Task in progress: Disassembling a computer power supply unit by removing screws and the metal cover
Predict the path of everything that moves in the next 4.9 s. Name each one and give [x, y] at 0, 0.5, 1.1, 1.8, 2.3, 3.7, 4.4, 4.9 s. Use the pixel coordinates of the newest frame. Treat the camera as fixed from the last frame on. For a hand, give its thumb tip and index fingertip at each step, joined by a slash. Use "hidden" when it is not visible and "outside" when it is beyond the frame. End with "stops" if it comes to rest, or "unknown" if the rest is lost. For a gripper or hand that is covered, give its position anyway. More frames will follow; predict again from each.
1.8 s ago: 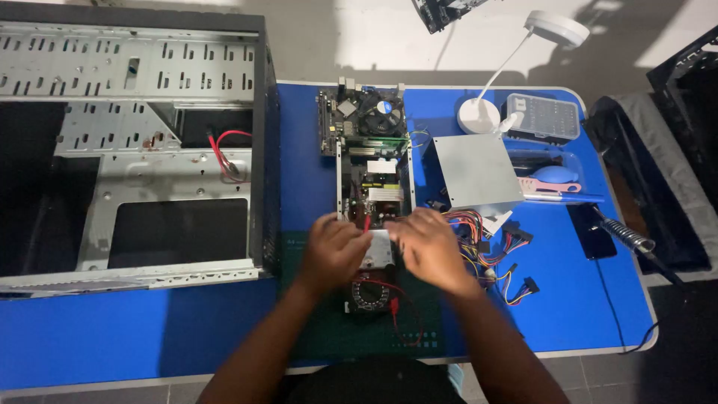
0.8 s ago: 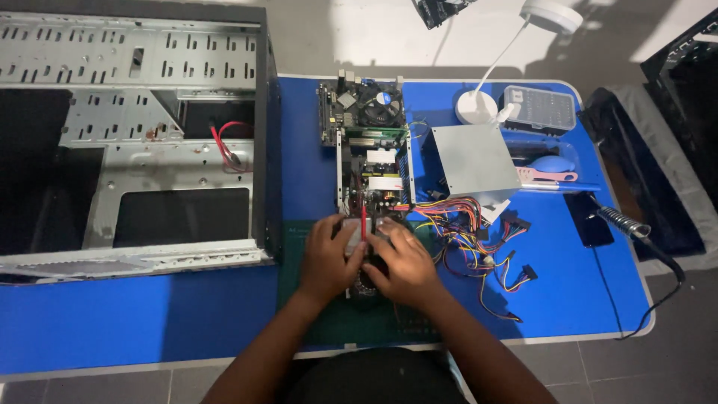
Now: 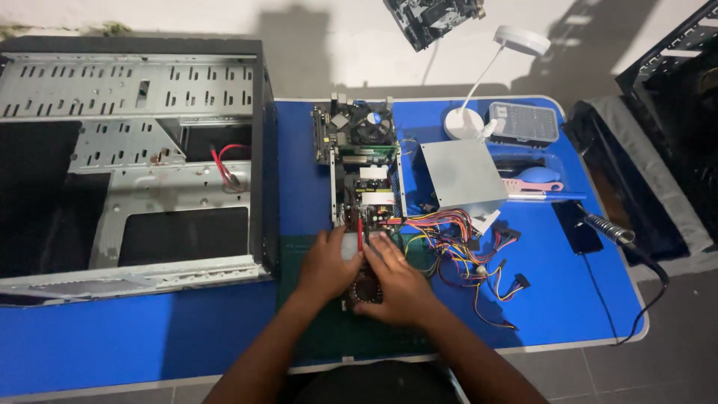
analog multimeter with red and black probes: [362, 272] [362, 271] [361, 272] [363, 271] [361, 270] [369, 268] [372, 267] [382, 262]
left hand: [361, 257]/[345, 228] [361, 254]/[347, 229] [362, 259]/[348, 228] [363, 262]/[350, 230] [362, 262]/[350, 228] [370, 262]/[360, 219] [378, 256]/[362, 221] [392, 257]/[368, 219]
right hand: [359, 313]/[364, 245] [360, 319]/[364, 246] [360, 317]/[363, 245] [361, 316]/[366, 248] [360, 313]/[365, 248] [367, 317]/[374, 243] [368, 315]/[377, 241] [379, 286]/[396, 238]

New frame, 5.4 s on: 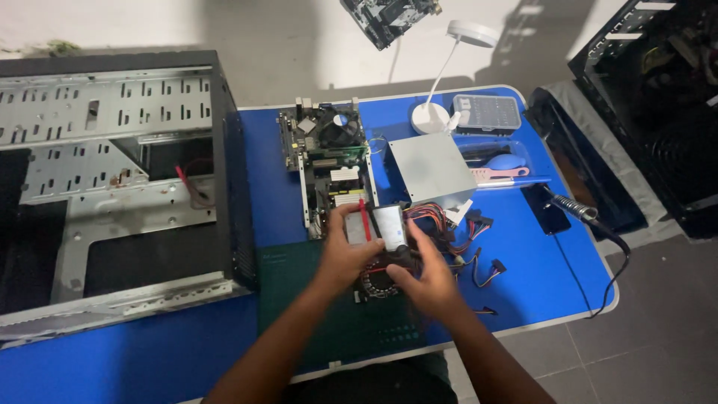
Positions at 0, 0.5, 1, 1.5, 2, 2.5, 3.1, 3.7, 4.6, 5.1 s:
analog multimeter with red and black probes: [378, 252] [428, 241] [486, 243] [540, 233] [516, 229] [514, 232] [510, 232] [512, 226] [514, 226] [523, 228]
left hand: [388, 244]/[360, 205] [445, 229]/[420, 191] [515, 225]/[493, 188] [581, 215]/[551, 182] [549, 218]/[523, 189] [529, 221]/[508, 191] [525, 222]/[506, 200] [529, 222]/[508, 203] [525, 217]/[496, 190] [455, 189]/[443, 166]
right hand: [385, 275]/[407, 226] [443, 248]/[461, 212] [519, 245]/[539, 212] [583, 234]/[601, 207] [551, 227]/[560, 206] [540, 230]/[537, 212] [536, 226]/[528, 211] [538, 226]/[532, 210] [537, 223]/[547, 205] [478, 188]/[483, 171]

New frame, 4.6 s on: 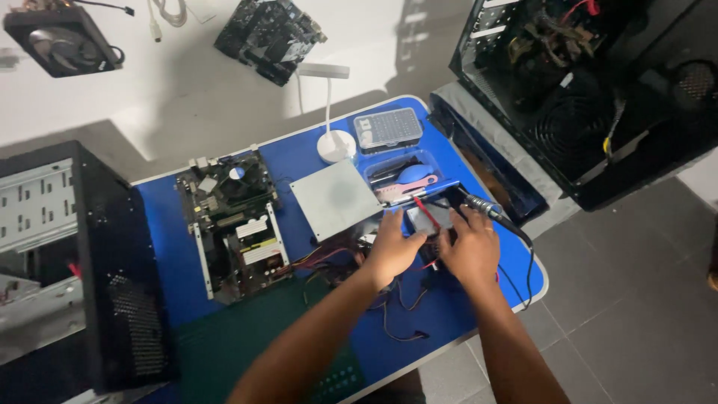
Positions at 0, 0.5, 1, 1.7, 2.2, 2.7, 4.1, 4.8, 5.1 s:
grey metal power supply cover: [335, 200] [335, 200] [331, 199] [273, 194] [237, 229] [233, 238] [237, 250] [243, 249] [246, 249]
left hand: [425, 233]/[400, 209] [354, 221]/[340, 199] [329, 213]/[314, 198] [247, 218]/[234, 185] [207, 251]/[189, 220] [204, 265]/[186, 231] [241, 297]/[206, 267] [246, 297]/[203, 269] [241, 297]/[193, 276]
right hand: [446, 232]/[450, 212] [378, 213]/[379, 195] [361, 193]/[358, 177] [324, 184]/[320, 158] [276, 225]/[278, 197] [268, 237]/[274, 201] [268, 252]/[275, 224] [255, 223]/[264, 201] [261, 223]/[269, 202]

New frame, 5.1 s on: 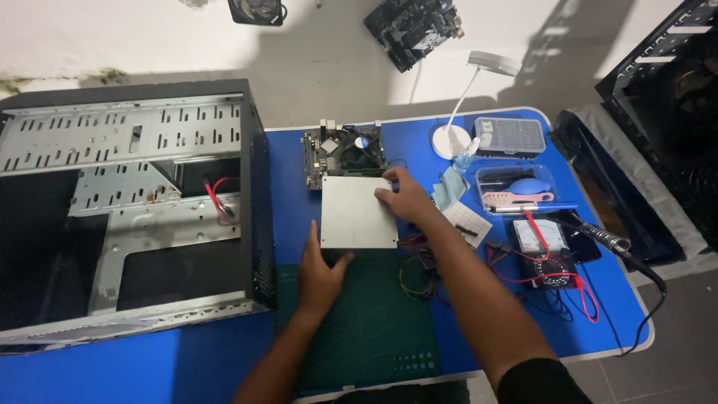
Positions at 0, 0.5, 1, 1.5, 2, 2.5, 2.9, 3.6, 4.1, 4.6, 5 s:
power supply unit body with circuit board and cables: [359, 220] [358, 221] [358, 220] [365, 231] stops
left hand: [349, 254]/[312, 222] [351, 256]/[321, 232] [337, 243]/[308, 209] [329, 224]/[312, 195] [336, 207]/[314, 189] [347, 217]/[334, 208] [345, 213]/[339, 217] [343, 214]/[336, 220] [344, 212]/[335, 221] [343, 212]/[333, 220] [353, 214]/[323, 193]
right hand: [376, 192]/[385, 176] [382, 190]/[385, 176] [395, 200]/[405, 193] [399, 236]/[409, 229] [398, 233]/[409, 226] [384, 216]/[392, 203] [384, 205]/[393, 195] [385, 207]/[395, 200] [391, 209]/[396, 200] [390, 207]/[398, 203] [399, 208]/[402, 206]

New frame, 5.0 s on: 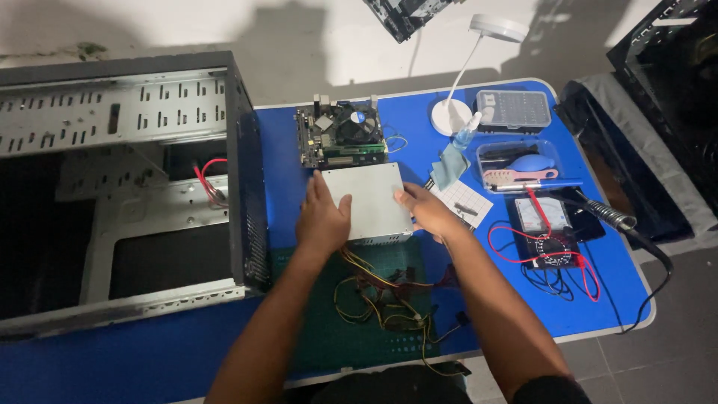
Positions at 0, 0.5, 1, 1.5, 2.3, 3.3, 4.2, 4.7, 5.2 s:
grey metal power supply cover: [365, 202] [367, 204] [377, 202] [386, 198] [386, 198] [386, 198] [386, 198] [386, 198] [381, 202]
power supply unit body with circuit board and cables: [366, 210] [368, 211] [378, 209] stops
black and silver screwdriver: [433, 189] [433, 189] [433, 189] [433, 189] [550, 168] [599, 150] [504, 105] [480, 104] [404, 98]
left hand: [348, 195]/[316, 174] [381, 206]/[370, 171] [410, 216]/[405, 178] [430, 219]/[427, 197] [447, 210]/[448, 210] [470, 205]/[471, 206] [406, 192]/[408, 183] [401, 191]/[401, 175] [365, 201]/[340, 177]
right hand: [396, 188]/[400, 186] [396, 190]/[393, 185] [414, 187]/[405, 186] [475, 215]/[476, 209] [472, 202]/[477, 202] [493, 193]/[500, 195] [442, 161]/[497, 122] [430, 162]/[479, 121] [395, 145]/[441, 106]

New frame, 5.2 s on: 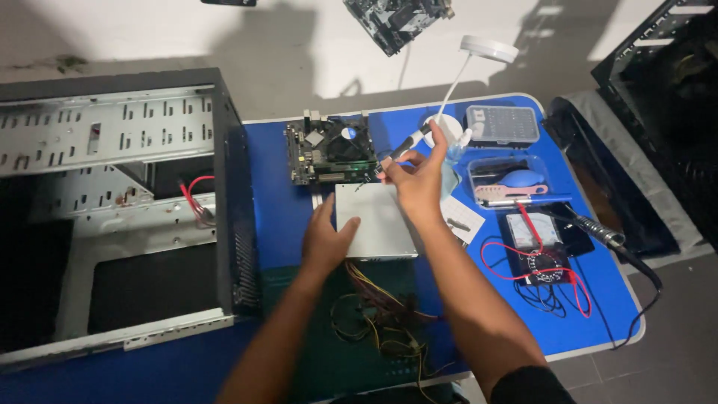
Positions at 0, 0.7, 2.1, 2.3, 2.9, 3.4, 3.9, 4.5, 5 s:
black and silver screwdriver: [405, 147] [365, 147] [339, 156] [339, 154] [339, 154] [339, 154] [340, 155] [345, 154] [338, 154]
right hand: [388, 164]/[434, 125] [359, 163]/[392, 121] [338, 168]/[346, 129] [344, 166]/[348, 128] [337, 168]/[348, 129] [341, 165]/[351, 128] [342, 165]/[362, 129] [343, 165]/[364, 130] [338, 167]/[351, 123]

